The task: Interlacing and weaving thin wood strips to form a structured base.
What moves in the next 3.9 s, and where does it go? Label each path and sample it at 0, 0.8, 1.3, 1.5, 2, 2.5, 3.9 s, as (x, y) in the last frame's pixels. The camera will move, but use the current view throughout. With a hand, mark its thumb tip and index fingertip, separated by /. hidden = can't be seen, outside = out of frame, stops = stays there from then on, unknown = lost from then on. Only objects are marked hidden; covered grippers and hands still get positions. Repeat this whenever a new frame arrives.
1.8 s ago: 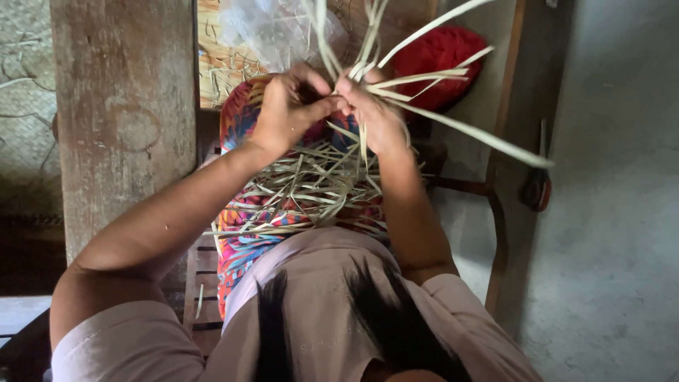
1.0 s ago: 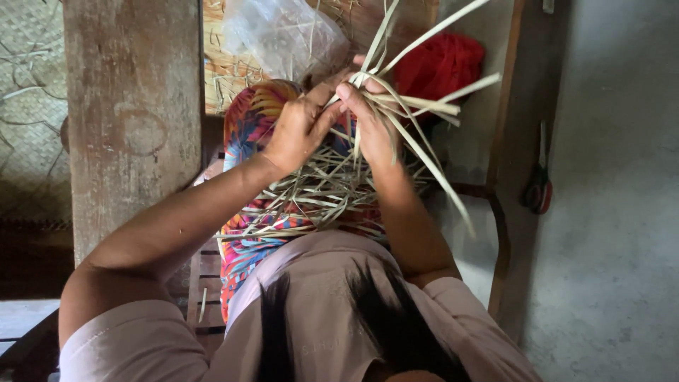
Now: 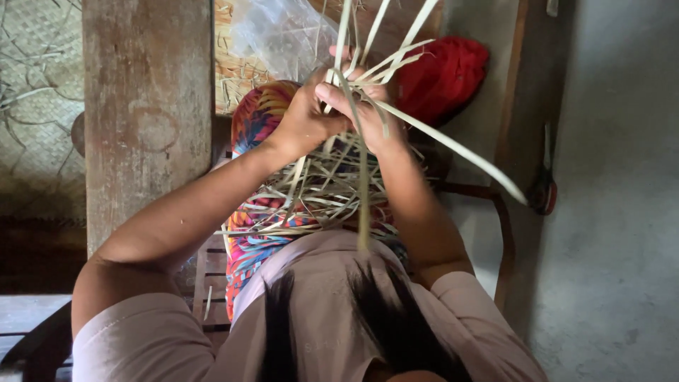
small woven piece of pale strips with long loose ends: (348, 89) (345, 116) (356, 129) (357, 130) (356, 129) (355, 129) (334, 92)
left hand: (354, 119)/(353, 58) (341, 134)/(338, 106) (341, 145)/(349, 113) (342, 144)/(349, 112) (341, 144)/(349, 110) (341, 143)/(349, 113) (356, 118)/(342, 94)
right hand: (323, 90)/(328, 57) (402, 57)/(394, 51) (428, 85)/(411, 81) (426, 86)/(409, 85) (428, 86)/(411, 83) (427, 89)/(409, 85) (431, 80)/(461, 8)

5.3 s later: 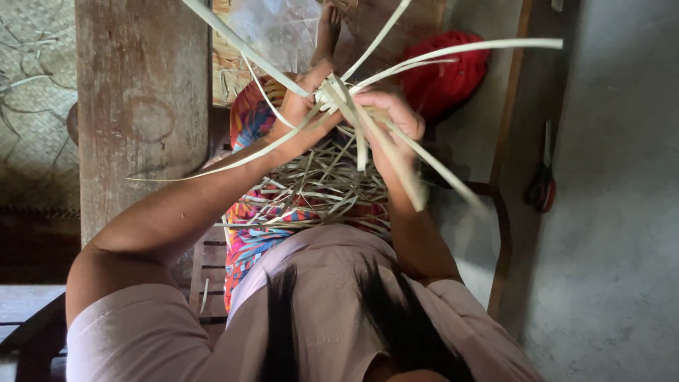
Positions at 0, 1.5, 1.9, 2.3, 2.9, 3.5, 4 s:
small woven piece of pale strips with long loose ends: (330, 95) (331, 102) (329, 100) (327, 100) (323, 99) (325, 108) (329, 112)
left hand: (349, 99)/(333, 99) (348, 99)/(345, 85) (339, 96)/(324, 78) (338, 94)/(328, 93) (336, 98)/(320, 98) (344, 103)/(330, 96) (342, 109)/(327, 107)
right hand: (346, 113)/(356, 102) (347, 112)/(359, 108) (359, 108)/(353, 102) (340, 115)/(344, 96) (340, 120)/(348, 100) (322, 111)/(326, 107) (326, 107)/(326, 100)

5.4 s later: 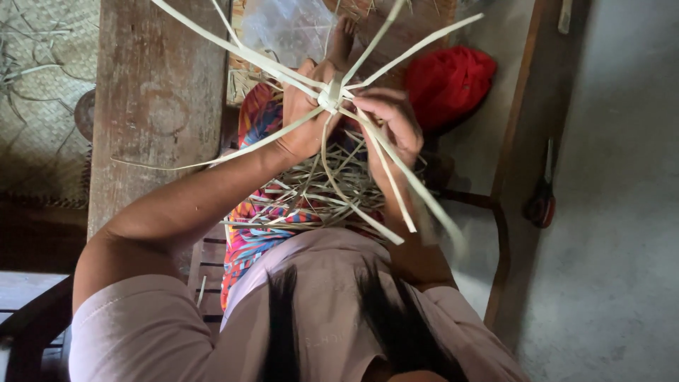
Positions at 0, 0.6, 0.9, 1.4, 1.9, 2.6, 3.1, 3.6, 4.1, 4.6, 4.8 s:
small woven piece of pale strips with long loose ends: (332, 98) (336, 107) (337, 104) (341, 109) (342, 113) (341, 100) (344, 109) (342, 96) (343, 95) (349, 101) (345, 104)
left hand: (350, 93)/(332, 100) (350, 100)/(334, 108) (351, 97)/(334, 106) (348, 107)/(331, 110) (355, 106)/(341, 111) (351, 100)/(351, 92) (355, 100)/(356, 100) (353, 87)/(346, 76) (355, 95)/(343, 52) (363, 105)/(356, 92) (373, 103)/(338, 38)
right hand: (357, 112)/(355, 102) (365, 117)/(358, 110) (355, 118)/(363, 108) (365, 117)/(364, 108) (362, 106)/(369, 103) (354, 107)/(365, 84) (361, 103)/(369, 107) (348, 111)/(359, 88) (350, 107)/(367, 104) (369, 97)/(380, 80) (372, 115)/(382, 96)

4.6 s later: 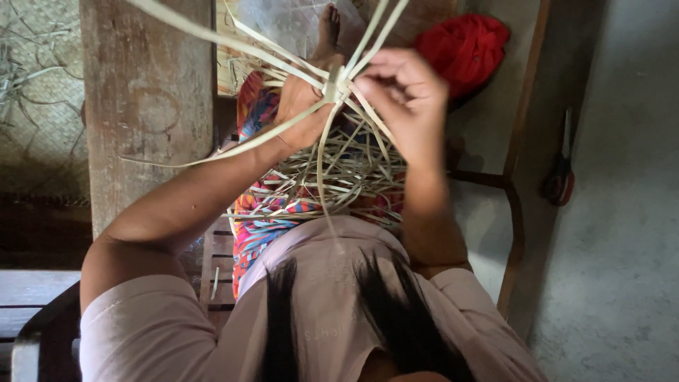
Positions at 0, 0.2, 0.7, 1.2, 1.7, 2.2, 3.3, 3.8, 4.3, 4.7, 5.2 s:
small woven piece of pale strips with long loose ends: (337, 87) (336, 90) (338, 92) (337, 94) (340, 93) (339, 94) (341, 116) (346, 114) (325, 85) (332, 91) (331, 96)
left hand: (352, 90)/(347, 76) (364, 87)/(323, 18) (354, 96)/(339, 91) (352, 101)/(344, 93) (351, 93)/(340, 90) (352, 94)/(339, 89) (347, 104)/(329, 108) (356, 112)/(325, 121) (332, 78)/(332, 78) (339, 86)/(331, 80) (345, 94)/(333, 85)
right hand: (358, 81)/(368, 61) (363, 100)/(371, 80) (338, 115)/(337, 110) (338, 118)/(349, 104) (328, 107)/(332, 95) (343, 114)/(343, 112) (326, 101)/(332, 89) (326, 89)/(336, 87) (471, 65)/(506, 50) (342, 116)/(365, 68) (341, 107)/(358, 90)

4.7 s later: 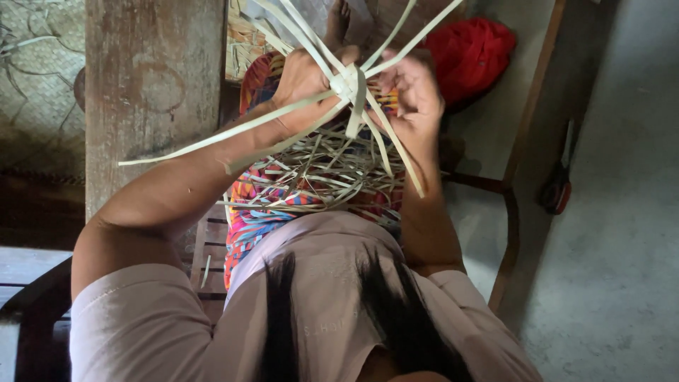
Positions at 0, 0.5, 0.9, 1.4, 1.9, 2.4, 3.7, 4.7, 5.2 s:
left hand: (358, 78)/(348, 72) (364, 86)/(351, 77) (368, 98)/(351, 82) (372, 100)/(353, 80) (369, 75)/(351, 75) (368, 80)/(353, 70) (365, 77)/(351, 79) (362, 69)/(350, 67) (359, 75)/(351, 69)
right hand: (358, 109)/(386, 61) (360, 100)/(379, 83) (359, 98)/(362, 100) (361, 94)/(376, 78) (364, 85)/(375, 89) (365, 82)/(363, 80) (345, 98)/(382, 58) (356, 89)/(357, 86) (350, 85)/(360, 87)

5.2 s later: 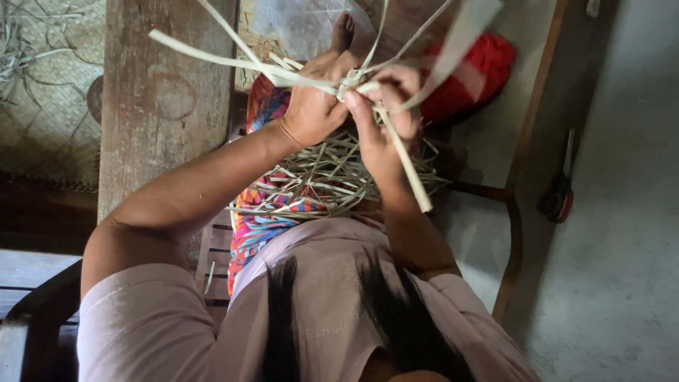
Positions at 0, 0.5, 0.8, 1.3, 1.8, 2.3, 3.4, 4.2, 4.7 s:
small woven piece of pale strips with long loose ends: (351, 84) (352, 86) (366, 126) (364, 132) (366, 119) (344, 87) (354, 97) (350, 107) (359, 120)
left hand: (362, 84)/(354, 78) (362, 91)/(370, 89) (373, 127)/(376, 126) (355, 134)/(371, 127) (373, 124)/(358, 123) (374, 89)/(361, 87) (362, 107)/(372, 90) (357, 116)/(349, 97) (371, 124)/(371, 111)
right hand: (353, 93)/(363, 95) (382, 134)/(382, 106) (420, 66)/(391, 67) (356, 124)/(356, 109) (364, 96)/(366, 87) (403, 96)/(448, 88) (352, 113)/(349, 102) (341, 139)/(367, 99) (387, 99)/(385, 95)

